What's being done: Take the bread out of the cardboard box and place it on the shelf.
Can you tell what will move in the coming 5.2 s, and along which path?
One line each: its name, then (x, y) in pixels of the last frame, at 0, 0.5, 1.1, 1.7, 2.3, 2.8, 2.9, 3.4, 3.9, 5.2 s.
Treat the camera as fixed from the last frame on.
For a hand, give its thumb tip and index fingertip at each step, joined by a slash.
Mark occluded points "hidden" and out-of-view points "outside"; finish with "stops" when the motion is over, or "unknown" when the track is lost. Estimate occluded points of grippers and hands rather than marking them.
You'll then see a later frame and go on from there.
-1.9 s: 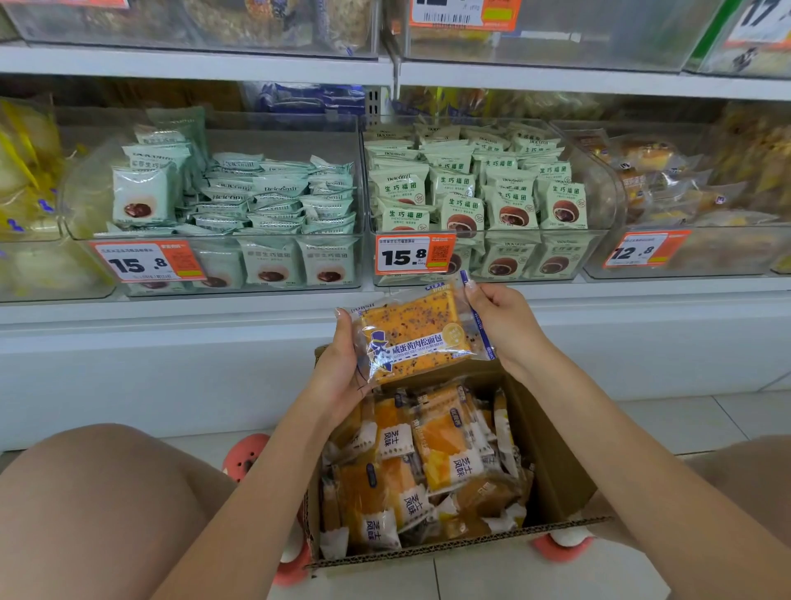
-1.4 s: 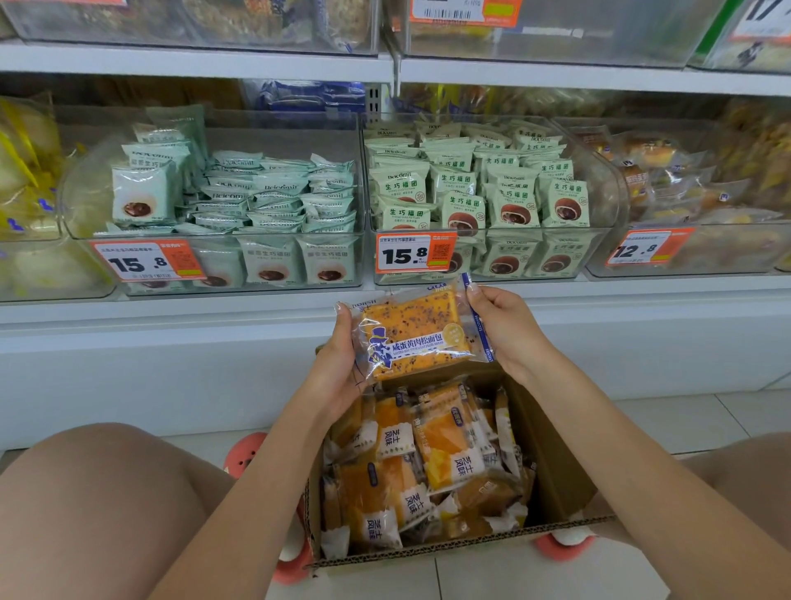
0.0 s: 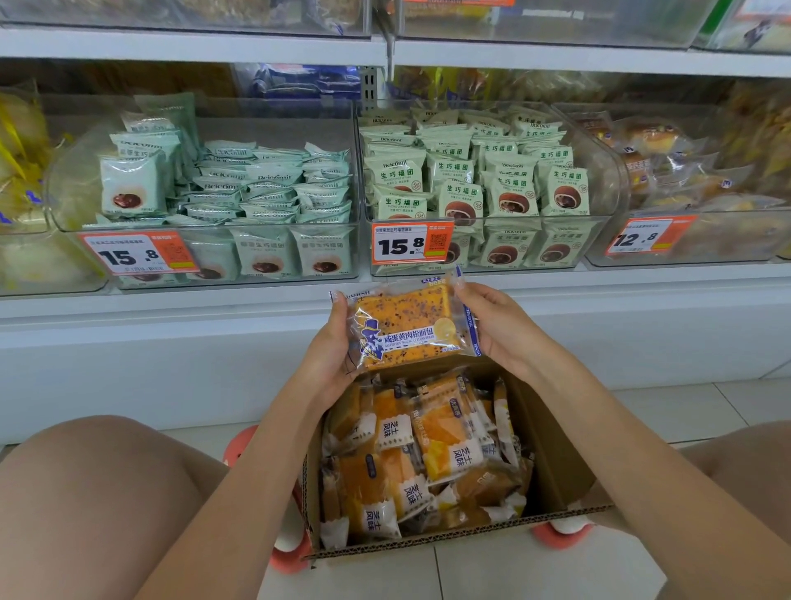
speckled bread in clear packet with blue edges: (405, 323) (448, 387) (451, 442) (465, 440) (465, 440) hidden hidden hidden hidden (449, 436)
orange cheese toast packet: (366, 491) (366, 491) (387, 471) (411, 392) (474, 181) outside outside outside outside hidden
left hand: (347, 288)/(377, 305) (378, 370)/(387, 363) (376, 437)/(386, 430) (384, 325)/(394, 346) (434, 211)/(431, 169) outside outside outside outside (391, 413)/(413, 395)
right hand: (454, 280)/(437, 293) (481, 353)/(470, 360) (484, 401)/(481, 391) (437, 374)/(429, 373) (521, 180)/(501, 187) outside outside outside outside (461, 465)/(446, 398)

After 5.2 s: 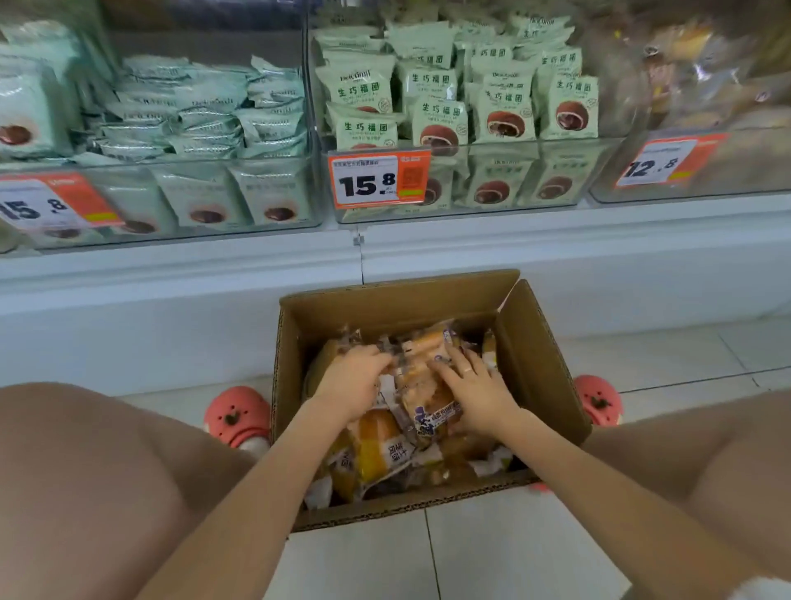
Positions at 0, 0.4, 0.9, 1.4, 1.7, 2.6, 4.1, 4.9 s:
speckled bread in clear packet with blue edges: (429, 402) (416, 416) (405, 425) (406, 362) (422, 269) hidden hidden hidden
left hand: (370, 374)/(394, 355) (344, 390)/(360, 361) (349, 387)/(357, 356) (382, 344)/(376, 334) (372, 260)/(371, 236) unknown
right hand: (446, 424)/(430, 355) (421, 442)/(409, 377) (426, 436)/(398, 383) (408, 390)/(421, 313) (436, 301)/(477, 214) unknown

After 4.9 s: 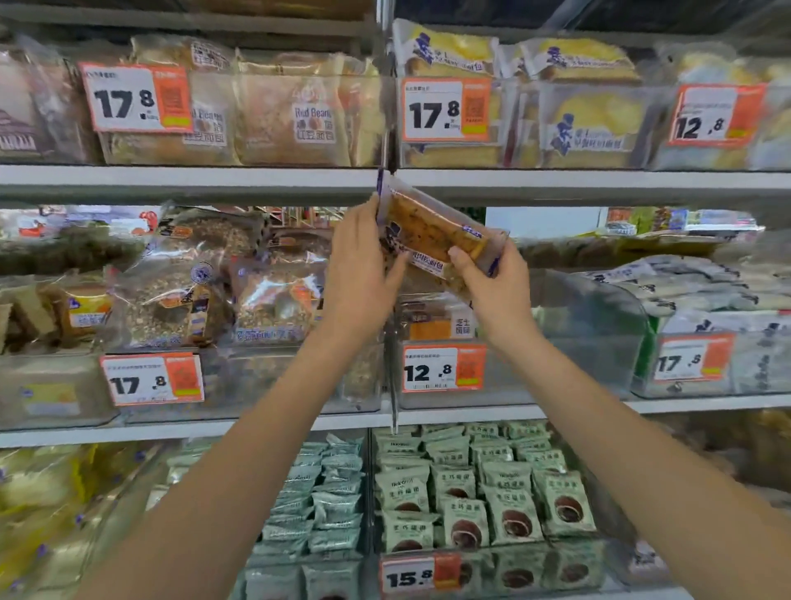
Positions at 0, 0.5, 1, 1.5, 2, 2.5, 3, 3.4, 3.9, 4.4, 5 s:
speckled bread in clear packet with blue edges: (435, 238) (662, 267) (641, 270) stops
orange cheese toast packet: outside outside outside outside outside outside outside outside (526, 594) (469, 308) (435, 326)
left hand: (406, 250)/(378, 199) (615, 337)/(594, 313) (613, 333)/(613, 326) (597, 511)/(602, 489) outside outside outside outside outside/(446, 593) (432, 335)/(418, 344) (429, 333)/(416, 343)
right hand: (454, 249)/(465, 237) (689, 262)/(693, 265) (675, 257)/(677, 259) (635, 483)/(625, 459) outside outside outside outside outside/(578, 585) (495, 299)/(498, 276) (450, 323)/(471, 295)

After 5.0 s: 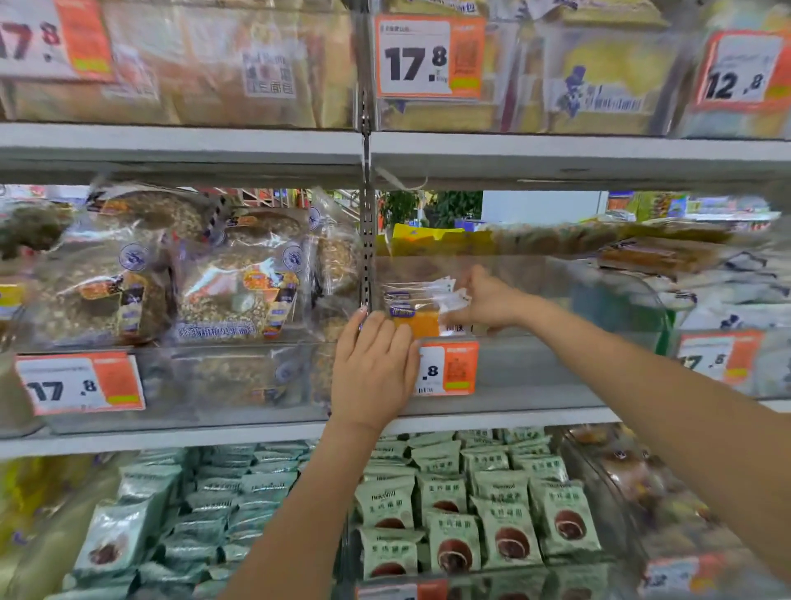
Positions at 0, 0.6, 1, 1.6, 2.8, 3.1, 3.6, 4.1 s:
orange cheese toast packet: hidden outside outside outside (457, 286) (434, 321) (455, 336) hidden
left hand: (410, 329)/(397, 340) outside outside outside (435, 284)/(423, 245) (403, 315)/(405, 293) (419, 331)/(424, 317) outside
right hand: (438, 316)/(462, 285) outside outside outside (478, 281)/(491, 263) (457, 332)/(471, 296) (541, 315)/(556, 299) outside

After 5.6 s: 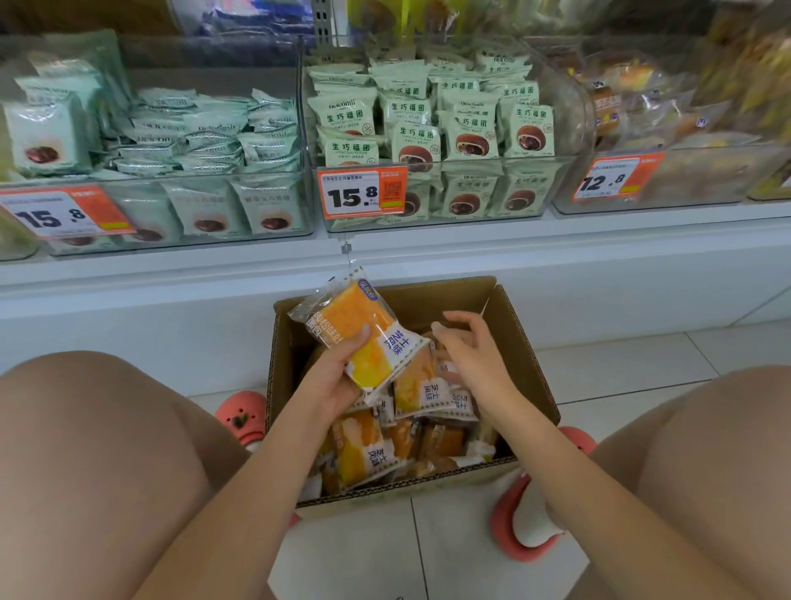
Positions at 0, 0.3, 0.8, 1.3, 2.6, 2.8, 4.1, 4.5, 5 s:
orange cheese toast packet: (360, 332) (382, 273) outside outside hidden hidden hidden hidden hidden
orange cheese toast packet: hidden hidden hidden hidden hidden hidden (406, 167) outside outside
left hand: (375, 332)/(380, 324) (397, 280)/(399, 268) outside outside (383, 426)/(391, 416) (374, 430)/(379, 420) (429, 210)/(413, 181) outside outside
right hand: (432, 329)/(440, 316) (434, 280)/(428, 284) outside outside (402, 480)/(404, 456) (400, 478)/(400, 453) (435, 201)/(427, 199) outside outside

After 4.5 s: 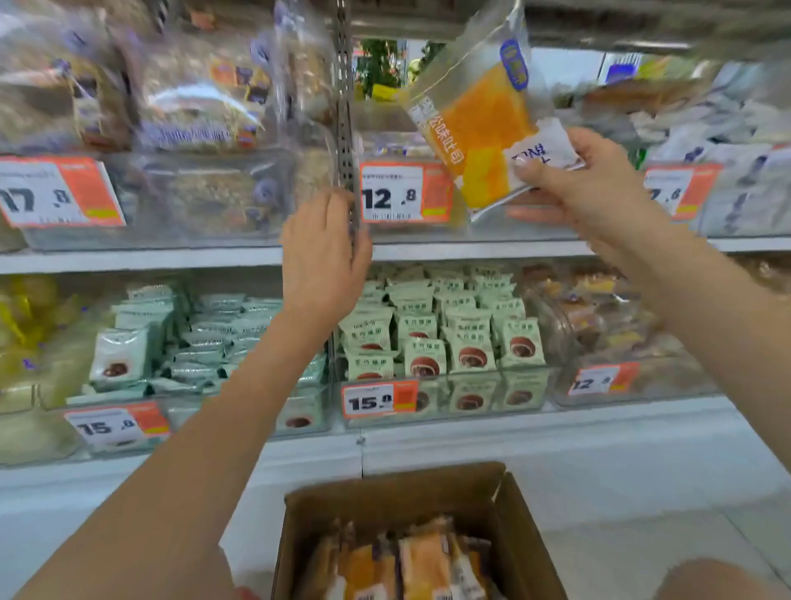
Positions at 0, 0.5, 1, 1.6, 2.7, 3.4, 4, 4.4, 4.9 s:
orange cheese toast packet: (487, 126) (432, 100) (421, 163) (424, 173) hidden hidden hidden hidden hidden
orange cheese toast packet: (428, 563) (428, 563) (428, 563) (428, 563) (445, 561) (531, 204) (550, 102) (495, 97) (418, 165)
left hand: (360, 221)/(349, 208) (390, 158)/(379, 169) (390, 165)/(378, 161) (403, 324)/(415, 296) (428, 560)/(394, 493) (482, 180)/(485, 181) (426, 197)/(468, 146) (434, 200)/(487, 133) (365, 142)/(401, 126)
right hand: (512, 167)/(522, 149) (467, 95)/(465, 79) (445, 179)/(455, 146) (493, 253)/(488, 254) (457, 540)/(469, 560) (559, 193)/(567, 150) (576, 83)/(582, 49) (523, 67)/(525, 33) (423, 145)/(418, 118)

